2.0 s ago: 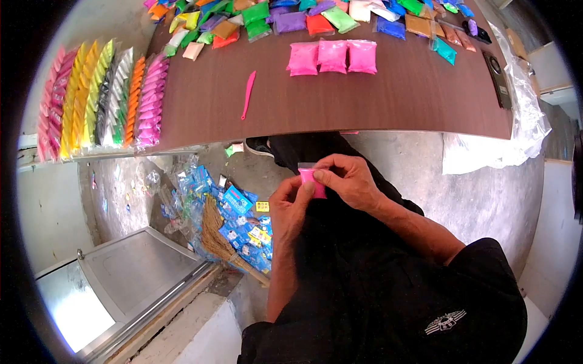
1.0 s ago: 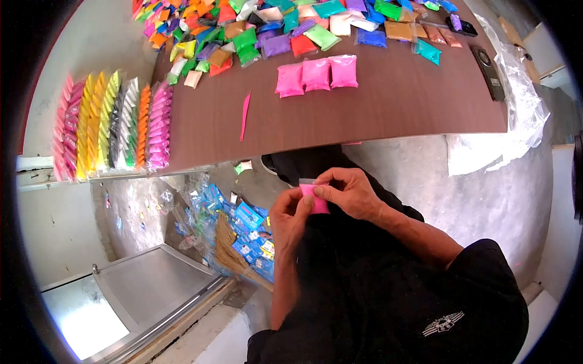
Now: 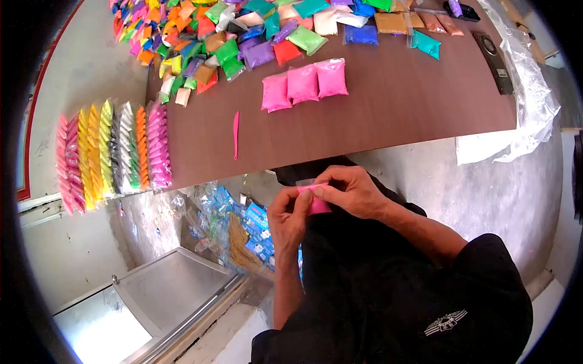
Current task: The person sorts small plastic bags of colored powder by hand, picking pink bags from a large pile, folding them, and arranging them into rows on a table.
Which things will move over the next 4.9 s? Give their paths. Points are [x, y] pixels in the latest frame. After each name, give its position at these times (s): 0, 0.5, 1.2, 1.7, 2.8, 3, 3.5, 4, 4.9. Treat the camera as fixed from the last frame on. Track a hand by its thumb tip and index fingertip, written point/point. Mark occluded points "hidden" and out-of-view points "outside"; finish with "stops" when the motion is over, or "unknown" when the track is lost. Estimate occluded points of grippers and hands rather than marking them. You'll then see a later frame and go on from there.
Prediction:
small pink powder bag: [314, 198] [319, 197] [317, 199] [308, 196] [287, 159] [268, 152] [249, 147] stops
pink plastic knife tool: [236, 135] [236, 135] [236, 135] [236, 135] [236, 135] [236, 126] [218, 134] [250, 147] [254, 136]
left hand: [307, 192]/[308, 193] [311, 190]/[310, 188] [313, 201]/[313, 194] [306, 200]/[304, 190] [240, 149]/[236, 147] [234, 134]/[228, 132] [209, 141]/[208, 144] [239, 152]/[239, 151] [243, 139]/[241, 142]
right hand: [320, 192]/[319, 190] [323, 190]/[321, 187] [321, 195]/[320, 190] [313, 192]/[311, 188] [292, 153]/[290, 139] [271, 146]/[270, 131] [270, 170]/[255, 153] [268, 160]/[253, 149] [271, 159]/[256, 149]

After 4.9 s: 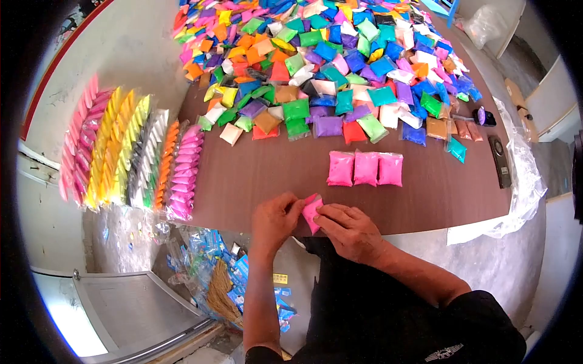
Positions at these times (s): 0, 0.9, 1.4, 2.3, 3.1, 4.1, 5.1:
pink plastic knife tool: [305, 201] [307, 220] [298, 213] [294, 213] [288, 212] [294, 215] [310, 220]
left hand: [302, 203]/[296, 205] [303, 220]/[299, 220] [295, 216]/[292, 218] [291, 220]/[289, 222] [286, 221]/[284, 226] [293, 224]/[290, 233] [309, 229]/[306, 233]
right hand: [330, 228]/[322, 217] [324, 234]/[321, 221] [325, 232]/[320, 222] [321, 226]/[317, 213] stops

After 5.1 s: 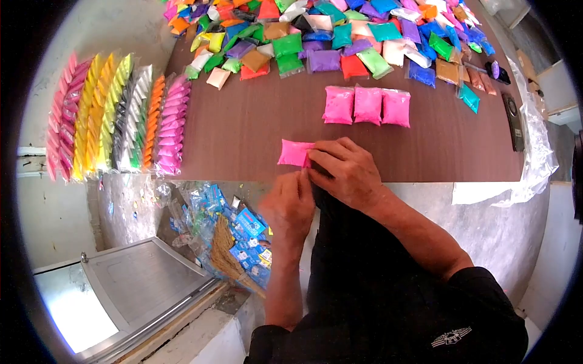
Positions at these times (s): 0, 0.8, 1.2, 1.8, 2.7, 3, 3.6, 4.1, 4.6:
pink plastic knife tool: [305, 164] [296, 162] [285, 154] [303, 152] [285, 162] [301, 159] [309, 152] [293, 141] [286, 146]
left hand: [302, 173]/[299, 178] [287, 167]/[282, 170] [280, 160]/[273, 163] [294, 153]/[290, 157] [282, 169]/[280, 168] [291, 162]/[287, 161] [299, 153]/[296, 151] [286, 144]/[282, 146] [279, 149]/[275, 151]
right hand: [314, 169]/[314, 154] [325, 167]/[316, 157] [327, 164]/[317, 156] [329, 166]/[316, 156] [315, 177]/[312, 162] [320, 177]/[314, 164] stops

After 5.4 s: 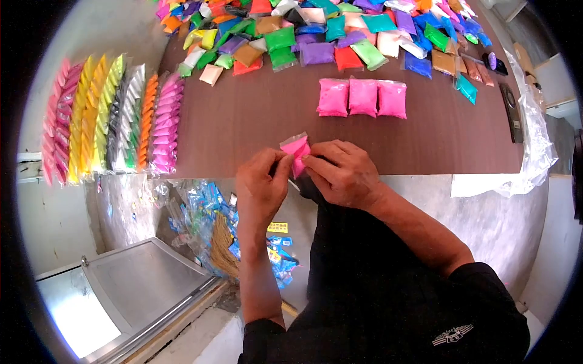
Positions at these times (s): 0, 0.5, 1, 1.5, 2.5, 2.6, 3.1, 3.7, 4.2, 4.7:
small pink powder bag: [297, 155] [296, 155] [311, 150] [316, 152] [315, 149] [317, 150] [315, 150] [314, 153] [309, 154] [309, 152]
pink plastic knife tool: [295, 155] [267, 143] [264, 145] [315, 157] [299, 135] [304, 142] [298, 147] [296, 159] [305, 162] [312, 168]
left hand: [287, 157]/[283, 158] [262, 147]/[259, 151] [259, 150]/[257, 154] [310, 164]/[306, 165] [297, 138]/[290, 145] [302, 148]/[295, 154] [293, 153]/[289, 158] [294, 166]/[289, 170] [301, 170]/[297, 175] [310, 176]/[308, 178]
right hand: [313, 170]/[309, 160] [311, 174]/[305, 161] [318, 164]/[321, 149] [333, 153]/[336, 146] [335, 149]/[337, 146] [334, 149]/[337, 147] [331, 151]/[334, 147] [331, 156]/[334, 154] [328, 158]/[329, 151] [327, 157]/[328, 151]

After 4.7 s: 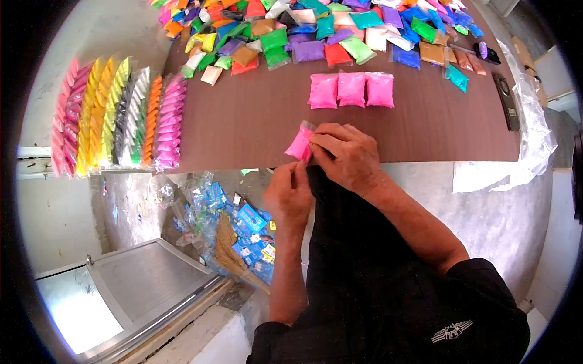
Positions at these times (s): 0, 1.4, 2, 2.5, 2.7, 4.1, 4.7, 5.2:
small pink powder bag: [302, 143] [320, 127] stops
pink plastic knife tool: [303, 157] [241, 125] [248, 111] [253, 109] [260, 85] [378, 47] stops
left hand: [302, 164]/[300, 166] [241, 132]/[241, 140] [248, 118]/[245, 125] [249, 113]/[248, 119] [258, 89]/[256, 92] outside outside outside
right hand: [317, 145]/[318, 139] [328, 143]/[318, 130] [422, 87]/[423, 90] [385, 34]/[386, 37] stops

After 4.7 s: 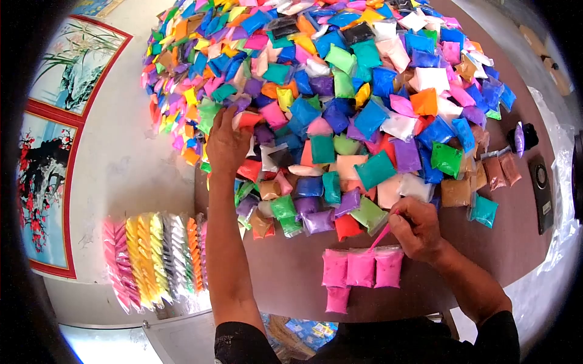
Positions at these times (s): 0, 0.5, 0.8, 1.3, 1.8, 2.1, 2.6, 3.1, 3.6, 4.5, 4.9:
small pink powder bag: [272, 114] [272, 114] [272, 114] [280, 121] [272, 127] [279, 142] [306, 179] [325, 205] [292, 253] [305, 303] [303, 303]
coral red powder bag: [247, 120] [238, 138] [242, 144] hidden hidden hidden [258, 152] [258, 152] [258, 152] hidden hidden
left hand: [244, 130]/[234, 106] [242, 146]/[228, 134] [246, 156]/[233, 146] [273, 132]/[272, 120] [279, 132]/[275, 115] [285, 145]/[277, 129] [301, 182]/[300, 162] [319, 204]/[321, 187] [297, 251]/[290, 240] [296, 309]/[290, 296] [292, 318]/[288, 309]

